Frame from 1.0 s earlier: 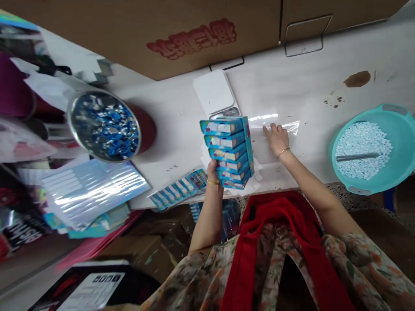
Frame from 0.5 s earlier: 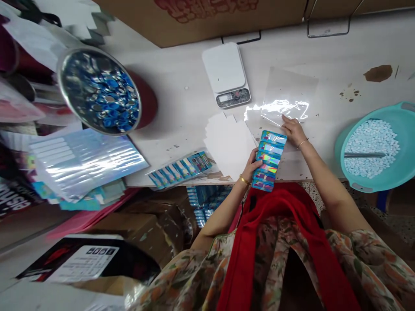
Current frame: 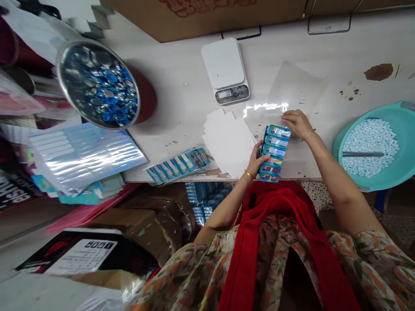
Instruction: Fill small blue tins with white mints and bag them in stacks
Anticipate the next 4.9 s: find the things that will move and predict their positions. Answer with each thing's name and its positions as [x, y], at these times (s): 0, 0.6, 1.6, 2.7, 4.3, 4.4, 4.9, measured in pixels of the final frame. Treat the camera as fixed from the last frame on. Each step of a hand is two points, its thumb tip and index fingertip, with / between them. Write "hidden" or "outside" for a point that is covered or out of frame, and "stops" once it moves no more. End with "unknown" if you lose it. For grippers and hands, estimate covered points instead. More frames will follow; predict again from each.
stack of small blue tins: [274, 154] [276, 158] [277, 147] [274, 146] [269, 157] [266, 160] [265, 166]
clear plastic bag: [295, 93] [290, 95] [286, 97] [281, 98] [269, 108] [264, 109] [258, 122]
left hand: [268, 154]/[264, 140] [268, 163]/[268, 142] [271, 147]/[268, 133] [266, 120]/[263, 125] [256, 128]/[255, 132] [255, 132]/[254, 136] [251, 148]/[252, 148]
right hand: [280, 118]/[278, 119] [277, 127]/[275, 127] [284, 117]/[280, 117] [292, 126]/[290, 130] [285, 136]/[284, 134] [282, 140]/[280, 138] [276, 149]/[275, 147]

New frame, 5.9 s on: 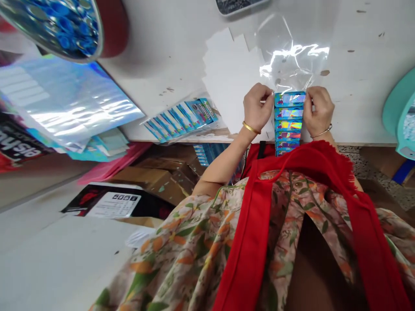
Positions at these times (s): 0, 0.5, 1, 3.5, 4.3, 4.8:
stack of small blue tins: [289, 123] [289, 121] [288, 121] [295, 102] [311, 62] [327, 54]
clear plastic bag: [292, 62] [296, 51] [297, 58] [292, 94] [307, 58] [322, 55]
left hand: [274, 92]/[272, 100] [274, 99]/[271, 96] [268, 104]/[270, 108] [288, 119]/[282, 120] [303, 112]/[298, 106] [317, 121]/[318, 101]
right hand: [306, 96]/[299, 96] [307, 106]/[307, 100] [302, 106]/[300, 113] [312, 123]/[313, 127] [324, 105]/[323, 99] [353, 92]/[358, 80]

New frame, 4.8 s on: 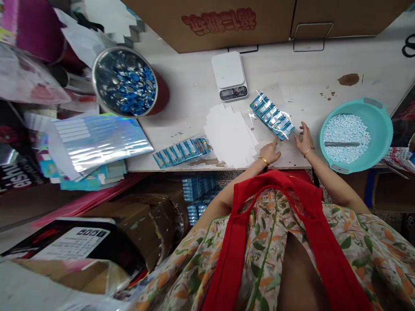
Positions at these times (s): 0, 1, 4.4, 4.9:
stack of small blue tins: [272, 117] [286, 120] [202, 215] [202, 215]
clear plastic bag: [272, 117] [286, 120] [202, 215] [202, 215]
left hand: [278, 152]/[277, 139] [251, 104]/[247, 109] unknown
right hand: [294, 133]/[297, 127] [302, 129]/[304, 133] unknown

